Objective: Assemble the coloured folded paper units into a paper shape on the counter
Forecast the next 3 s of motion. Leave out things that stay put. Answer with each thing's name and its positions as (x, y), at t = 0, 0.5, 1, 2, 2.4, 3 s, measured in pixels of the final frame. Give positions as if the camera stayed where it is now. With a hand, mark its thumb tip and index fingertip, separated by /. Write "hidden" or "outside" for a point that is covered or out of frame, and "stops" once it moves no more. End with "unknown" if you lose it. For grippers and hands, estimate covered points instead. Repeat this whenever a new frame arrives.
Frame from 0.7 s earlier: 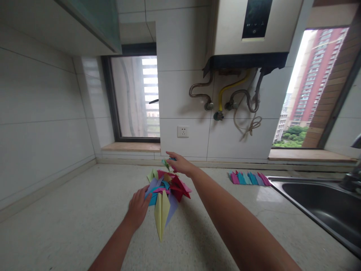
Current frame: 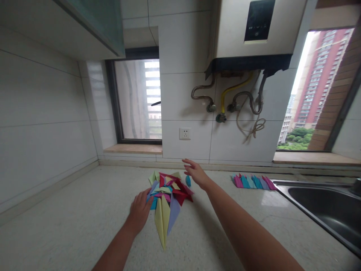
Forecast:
bunch of pink and blue folded paper units: (254, 182) (254, 182) (251, 181) (229, 195) (205, 186) (208, 195)
right hand: (186, 169)/(183, 161) (257, 188)/(268, 187) (259, 176)/(268, 178) (223, 197)/(217, 189) (199, 173)/(195, 169) (231, 209)/(233, 196)

